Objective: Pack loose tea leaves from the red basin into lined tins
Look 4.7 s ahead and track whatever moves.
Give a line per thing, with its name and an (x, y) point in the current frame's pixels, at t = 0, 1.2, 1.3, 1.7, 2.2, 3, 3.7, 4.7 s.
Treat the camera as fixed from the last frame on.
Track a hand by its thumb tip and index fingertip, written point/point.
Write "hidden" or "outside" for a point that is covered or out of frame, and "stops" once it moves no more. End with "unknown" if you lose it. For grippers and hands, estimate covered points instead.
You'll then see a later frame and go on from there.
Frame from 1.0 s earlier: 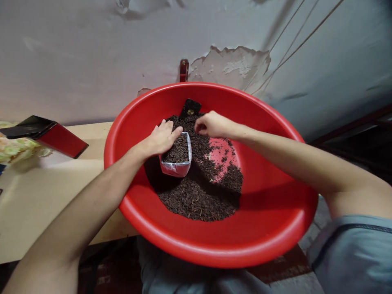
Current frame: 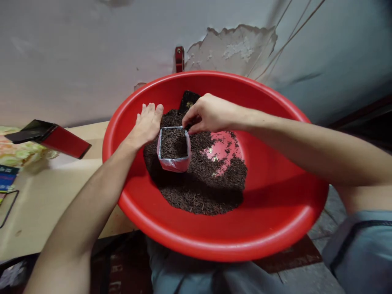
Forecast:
left hand: (161, 104)/(159, 105) (191, 133)/(182, 120) (185, 122)/(177, 114) (161, 103)/(160, 103) (170, 113)/(164, 107) (158, 100)/(150, 94) (152, 105)/(145, 103) (168, 136)/(155, 112)
right hand: (189, 130)/(182, 130) (211, 167)/(202, 161) (211, 165)/(204, 163) (196, 131)/(188, 128) (192, 129)/(179, 134) (215, 162)/(213, 165) (171, 145)/(164, 148) (196, 142)/(173, 140)

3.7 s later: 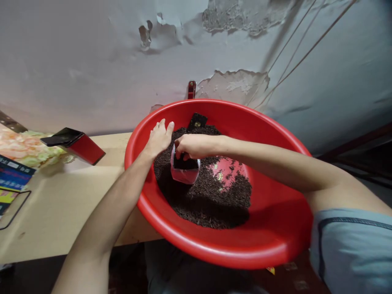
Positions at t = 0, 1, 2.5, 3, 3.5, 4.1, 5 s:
red tea tin: (185, 170) (185, 166) (193, 167) (190, 164) (193, 170) stops
clear plastic liner bag: (185, 167) (186, 163) (196, 161) (189, 160) (190, 156) (193, 147) (190, 147)
left hand: (171, 123)/(164, 120) (182, 149)/(172, 128) (196, 171)/(185, 138) unknown
right hand: (184, 156)/(177, 159) (206, 156)/(185, 153) (208, 152)/(191, 143) (205, 147)/(200, 143) (198, 149)/(198, 143) (214, 142)/(209, 132) (182, 164)/(180, 146)

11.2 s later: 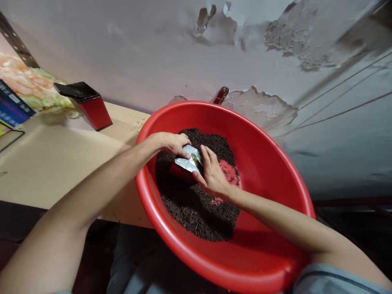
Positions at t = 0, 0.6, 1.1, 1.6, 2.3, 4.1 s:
red tea tin: (183, 172) (188, 168) outside (388, 247) (343, 244) hidden
red tea tin: (94, 112) (94, 112) (94, 112) hidden hidden (240, 95)
black tin lid with gold inside: (189, 159) (204, 167) hidden outside outside hidden
black tin lid with gold inside: (75, 91) (75, 91) (75, 91) hidden hidden (311, 71)
left hand: (188, 159)/(191, 149) (183, 170)/(198, 147) unknown

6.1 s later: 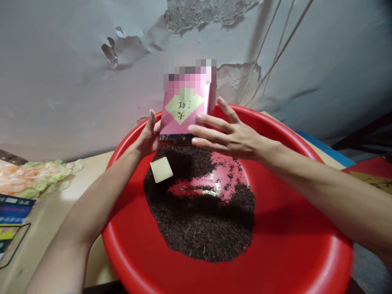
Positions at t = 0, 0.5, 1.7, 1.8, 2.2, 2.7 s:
red tea tin: (187, 102) (186, 137) (190, 188) (190, 188) (187, 187) (187, 184)
clear plastic liner bag: (200, 134) (193, 145) (196, 175) (196, 174) (184, 174) (184, 160)
left hand: (162, 112)/(183, 123) (173, 124)/(181, 138) (188, 180)/(186, 185) (188, 183)/(186, 188) (180, 167)/(184, 168) (177, 151)/(178, 148)
right hand: (204, 143)/(189, 140) (207, 160)/(199, 128) (196, 168)/(196, 167) (196, 172)/(199, 170) (190, 173)/(196, 168) (200, 142)/(202, 146)

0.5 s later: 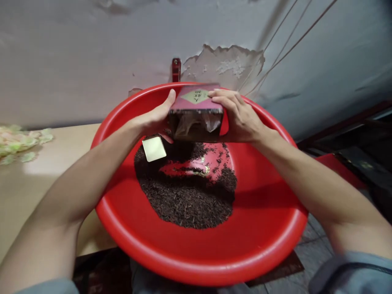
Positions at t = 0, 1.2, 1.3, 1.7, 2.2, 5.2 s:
red tea tin: (196, 112) (192, 165) (191, 165) (190, 163) (191, 160) (186, 170)
clear plastic liner bag: (196, 124) (195, 154) (194, 153) (185, 152) (189, 137) (195, 146)
left hand: (179, 98)/(182, 116) (187, 159)/(184, 163) (185, 161)/(183, 166) (182, 144)/(186, 146) (186, 125)/(184, 124) (178, 158)/(188, 134)
right hand: (209, 140)/(207, 106) (196, 147)/(195, 147) (195, 151)/(196, 150) (191, 152)/(194, 148) (209, 120)/(208, 125) (196, 147)/(188, 153)

